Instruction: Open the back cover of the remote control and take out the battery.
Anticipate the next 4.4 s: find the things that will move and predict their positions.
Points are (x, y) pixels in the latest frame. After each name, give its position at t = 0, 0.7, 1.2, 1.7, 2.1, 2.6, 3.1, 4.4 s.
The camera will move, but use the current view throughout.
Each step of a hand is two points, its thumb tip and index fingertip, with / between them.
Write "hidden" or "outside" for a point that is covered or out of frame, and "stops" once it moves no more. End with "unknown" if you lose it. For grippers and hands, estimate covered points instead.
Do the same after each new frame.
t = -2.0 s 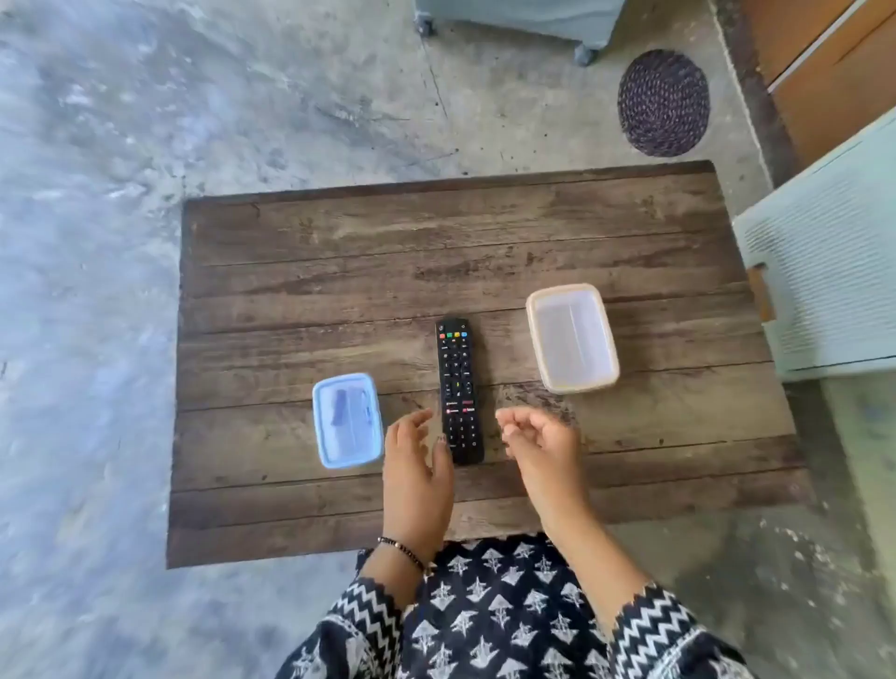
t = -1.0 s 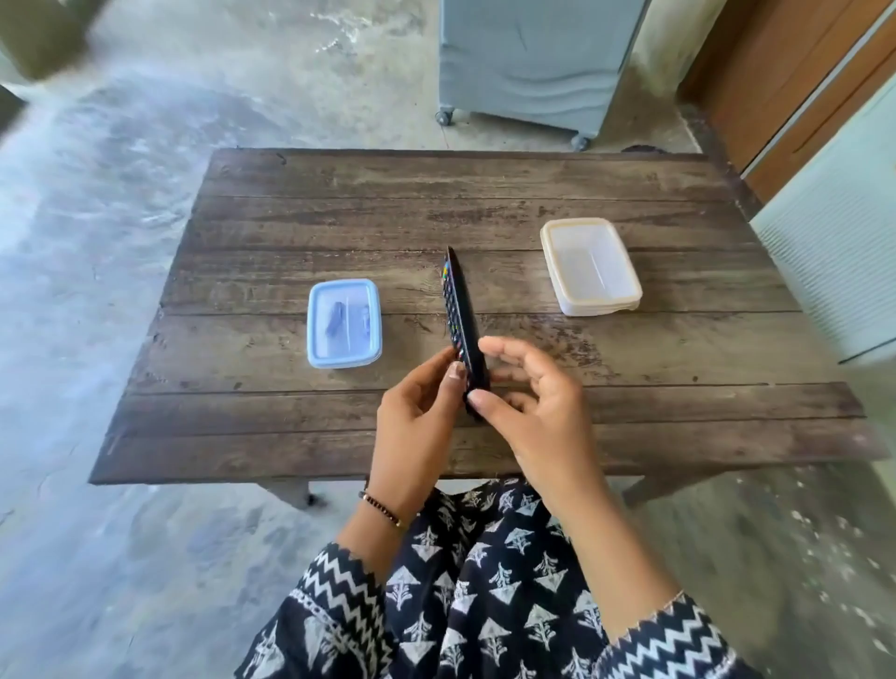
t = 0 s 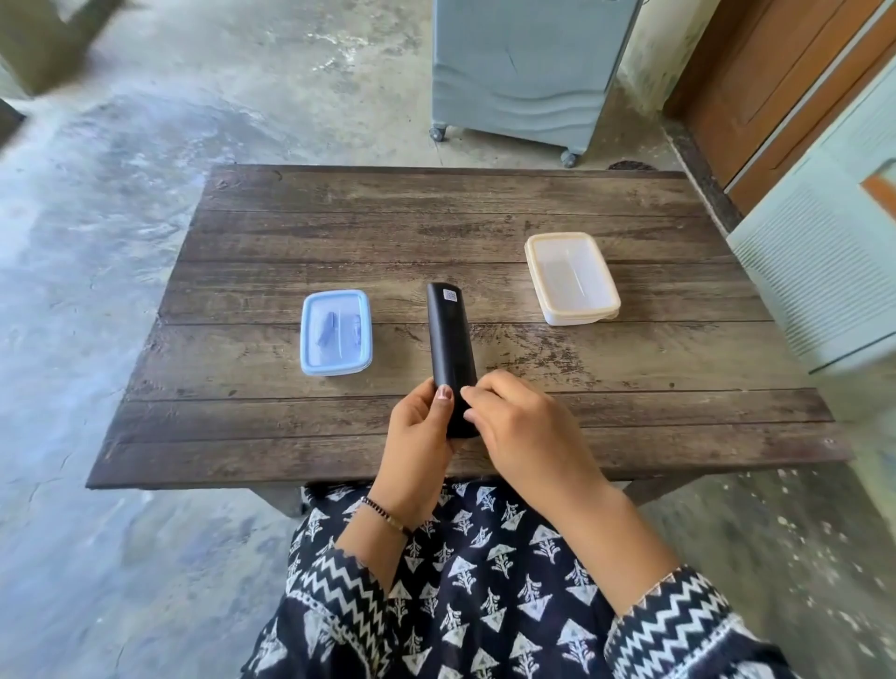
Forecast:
black remote control: (452, 358) (460, 353) (460, 350) (455, 364) (452, 357) (467, 371) (452, 373) (462, 374)
left hand: (448, 385)/(475, 380) (462, 382)/(485, 377) (470, 381)/(491, 374) (469, 389)/(490, 383) (468, 383)/(488, 375) (472, 394)/(492, 387) (458, 398)/(476, 388) (460, 405)/(484, 395)
right hand: (470, 415)/(472, 406) (487, 412)/(481, 411) (493, 421)/(477, 385) (489, 426)/(474, 394) (471, 421)/(461, 378) (492, 382)/(489, 370) (574, 390)/(571, 390) (464, 416)/(479, 410)

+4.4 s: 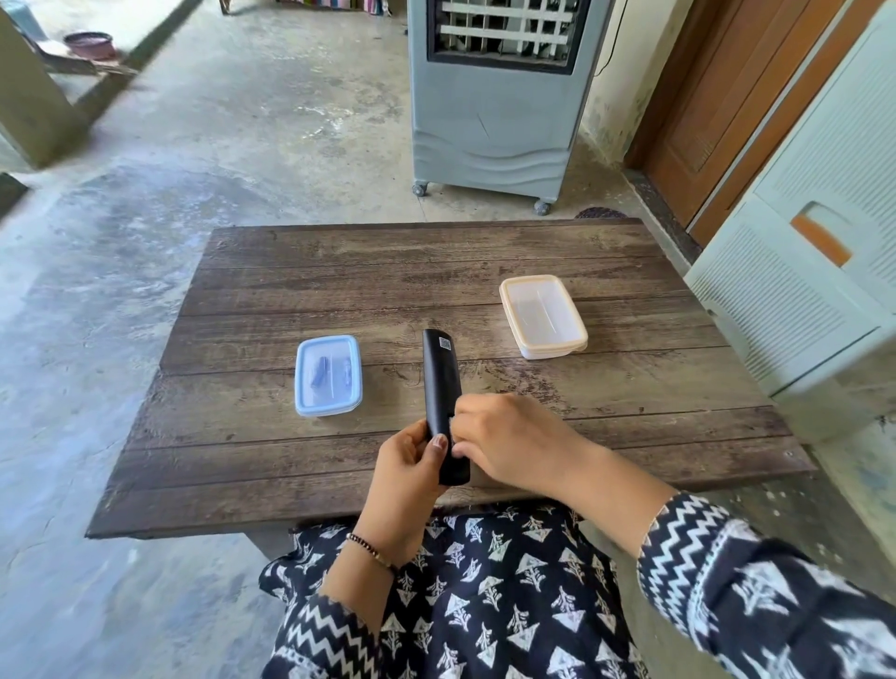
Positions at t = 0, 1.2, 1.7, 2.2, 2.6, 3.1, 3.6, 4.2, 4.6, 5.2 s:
black remote control: (445, 406) (434, 393) (438, 394) (441, 398) (440, 398) (435, 402) (433, 403) (439, 392) (433, 393) (485, 372)
blue and white battery: hidden hidden hidden hidden hidden (458, 419) (510, 422) hidden hidden (509, 414)
left hand: (445, 436)/(467, 425) (439, 420)/(458, 409) (444, 421)/(463, 412) (443, 425)/(464, 419) (443, 424)/(464, 418) (438, 425)/(457, 420) (435, 425)/(454, 419) (444, 422)/(458, 407) (437, 425)/(449, 410) (446, 439)/(448, 377)
right hand: (448, 444)/(462, 438) (458, 439)/(449, 419) (460, 435)/(451, 416) (459, 437)/(452, 424) (463, 438)/(454, 423) (464, 432)/(458, 424) (516, 454)/(527, 443) (471, 428)/(449, 400) (472, 432)/(444, 414) (460, 421)/(445, 403)

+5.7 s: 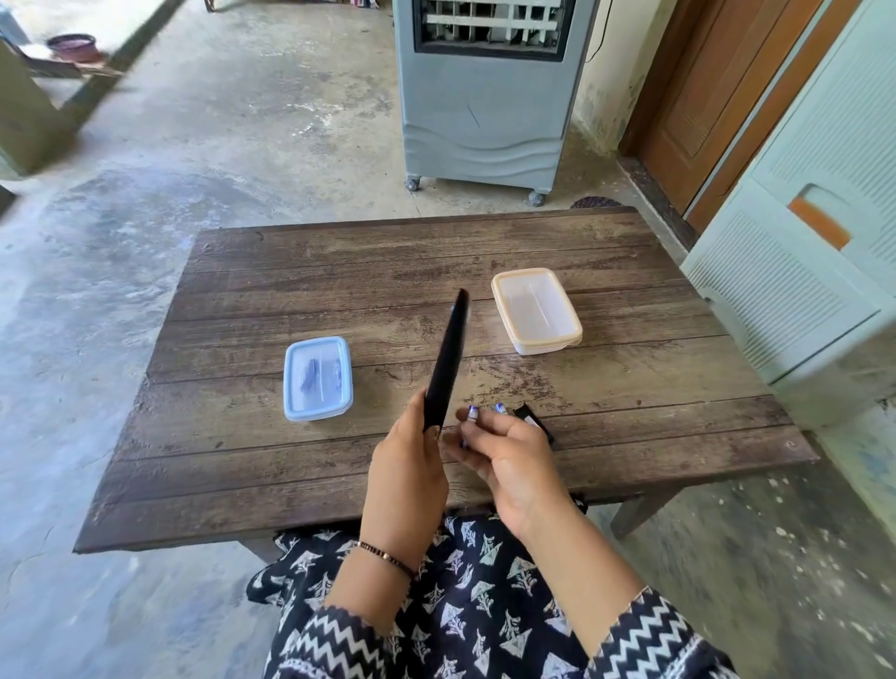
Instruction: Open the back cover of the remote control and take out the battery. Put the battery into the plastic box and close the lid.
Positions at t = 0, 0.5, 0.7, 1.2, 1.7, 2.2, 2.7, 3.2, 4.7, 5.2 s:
black remote control: (445, 367) (433, 399) (435, 400) (438, 390) (480, 349) stops
blue and white battery: (472, 416) (518, 410) (514, 413) (520, 423) stops
larger white plastic box: (536, 315) (536, 315) (536, 315) (536, 315) (537, 312) (525, 303) (520, 321) (531, 323) (536, 336) (519, 321)
clear lid with orange rim: (536, 307) (536, 307) (536, 307) (536, 307) (539, 305) (535, 288) (536, 307) (543, 302) (587, 264) (617, 314)
left hand: (428, 424)/(433, 381) (428, 421)/(436, 422) (442, 423)/(424, 403) (466, 443)/(418, 383) (518, 355)/(485, 331) (485, 313)/(518, 326) (482, 305)/(534, 314) (497, 300)/(540, 322) (535, 396)/(506, 271) (520, 368)/(506, 308)
right hand: (458, 427)/(451, 413) (515, 419)/(518, 405) (509, 418)/(515, 403) (543, 378)/(540, 362) (547, 348)/(539, 344) (534, 341)/(529, 318) (522, 345)/(524, 337) (552, 362)/(549, 316) (621, 283)/(615, 275) (621, 346)/(622, 354)

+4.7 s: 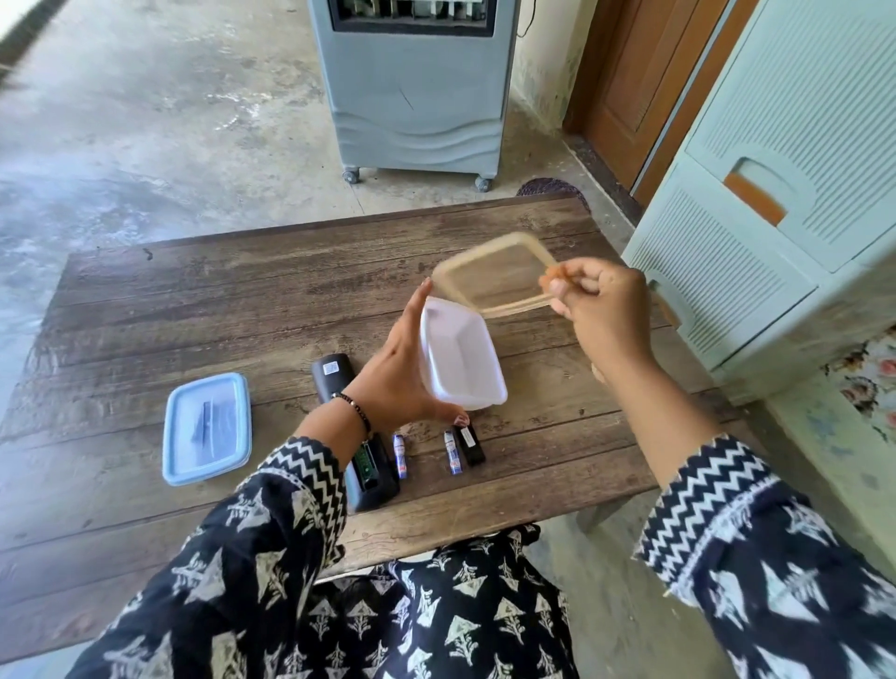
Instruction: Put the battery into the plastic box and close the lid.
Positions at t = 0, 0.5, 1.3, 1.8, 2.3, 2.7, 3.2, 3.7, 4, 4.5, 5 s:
blue and white battery: (400, 456) (400, 456) hidden hidden (442, 335) (437, 345) (431, 357) (431, 357) (431, 357) (431, 357) hidden
blue and white battery: (452, 452) (452, 452) (454, 453) (451, 453) (461, 337) (462, 345) (473, 346) stops
larger white plastic box: (461, 354) (446, 334) (448, 338) (448, 338) (448, 338) (448, 338) (448, 338) (448, 336) (453, 346) stops
clear lid with orange rim: (497, 276) (540, 330) (549, 347) (549, 347) (549, 347) (549, 347) (520, 324) (559, 296) (492, 332) (464, 335) (452, 337)
left hand: (466, 421)/(424, 280) (451, 388)/(433, 319) (429, 458)/(425, 391) (409, 455)/(409, 367) (449, 342)/(442, 257) (445, 352)/(435, 295) (415, 341)/(392, 325) (413, 351)/(405, 334) (425, 363)/(414, 346) (431, 362)/(410, 334) (424, 344)/(414, 333)
right hand: (551, 286)/(543, 278) (560, 353)/(561, 361) (452, 456)/(441, 403) (447, 467)/(438, 419) (460, 349)/(449, 300) (469, 337)/(448, 317) (492, 370)/(531, 327) (575, 301)/(573, 273) (515, 324)/(525, 289) (491, 327)/(497, 291) (475, 321)/(482, 280)

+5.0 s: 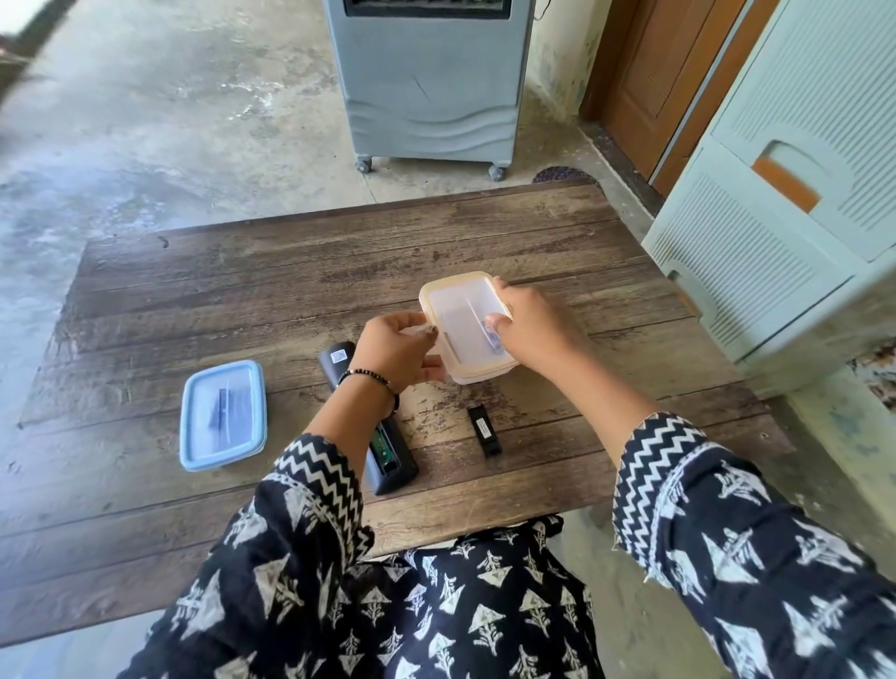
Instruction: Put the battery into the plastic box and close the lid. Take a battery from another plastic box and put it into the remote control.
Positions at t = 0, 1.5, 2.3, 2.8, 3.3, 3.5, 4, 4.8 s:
blue and white battery: (493, 337) (509, 318) (589, 196) (594, 194) hidden hidden hidden hidden
larger white plastic box: (469, 332) (492, 317) (577, 194) (585, 189) stops
clear lid with orange rim: (469, 323) (497, 302) (580, 183) (587, 179) stops
clear lid with blue rim: (223, 414) (223, 414) (223, 414) (223, 414) (223, 414) (223, 414) (223, 414) (221, 468)
small white plastic box: (224, 420) (224, 420) (224, 420) (224, 420) (224, 420) (224, 420) (224, 420) (224, 474)
left hand: (438, 333)/(427, 322) (478, 326)/(447, 274) (563, 198)/(542, 177) (559, 189)/(537, 195) (473, 282)/(489, 274) (401, 335)/(414, 321) (173, 494)/(151, 447) (239, 522)/(160, 406)
right hand: (490, 309)/(497, 268) (536, 318)/(518, 290) (612, 187)/(610, 179) (636, 186)/(628, 187) (557, 282)/(538, 280) (481, 322)/(457, 326) (233, 469)/(238, 411) (220, 527)/(229, 460)

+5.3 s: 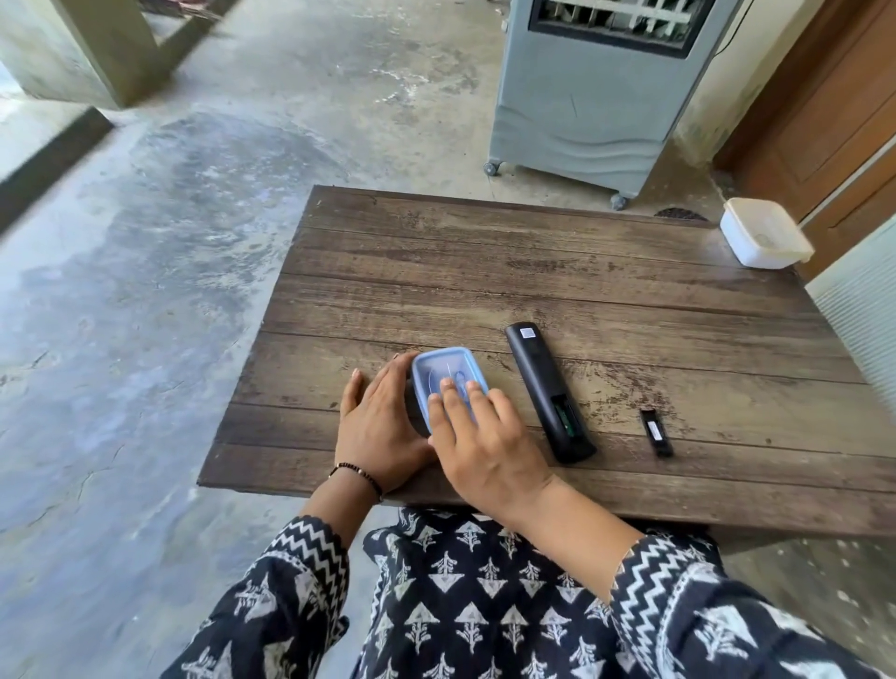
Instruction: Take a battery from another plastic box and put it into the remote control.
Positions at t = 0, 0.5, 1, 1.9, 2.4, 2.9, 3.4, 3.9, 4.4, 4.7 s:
black remote control: (550, 392) (550, 392) (550, 392) (550, 392) (550, 392) (550, 392) (550, 392) (531, 368) (550, 369) (535, 363)
clear lid with blue rim: (451, 389) (447, 391) (450, 389) (443, 262) (436, 312) stops
blue and white battery: hidden hidden hidden (462, 383) (462, 383) (463, 384) (494, 368) (659, 402) (691, 431) (674, 441)
left hand: (448, 425)/(415, 347) (467, 437)/(416, 349) (465, 436)/(415, 346) (466, 433)/(418, 348) (462, 427)/(412, 340) (467, 428)/(421, 343) (466, 434)/(405, 340) (586, 415)/(543, 385) (586, 408)/(536, 384) (575, 401)/(551, 393)
right hand: (444, 425)/(447, 394) (504, 434)/(472, 396) (489, 404)/(472, 400) (472, 263)/(462, 252) (469, 330)/(454, 328) (464, 385)/(457, 364) (487, 392)/(483, 348) (635, 428)/(658, 379) (665, 454)/(683, 404) (648, 465)/(672, 422)

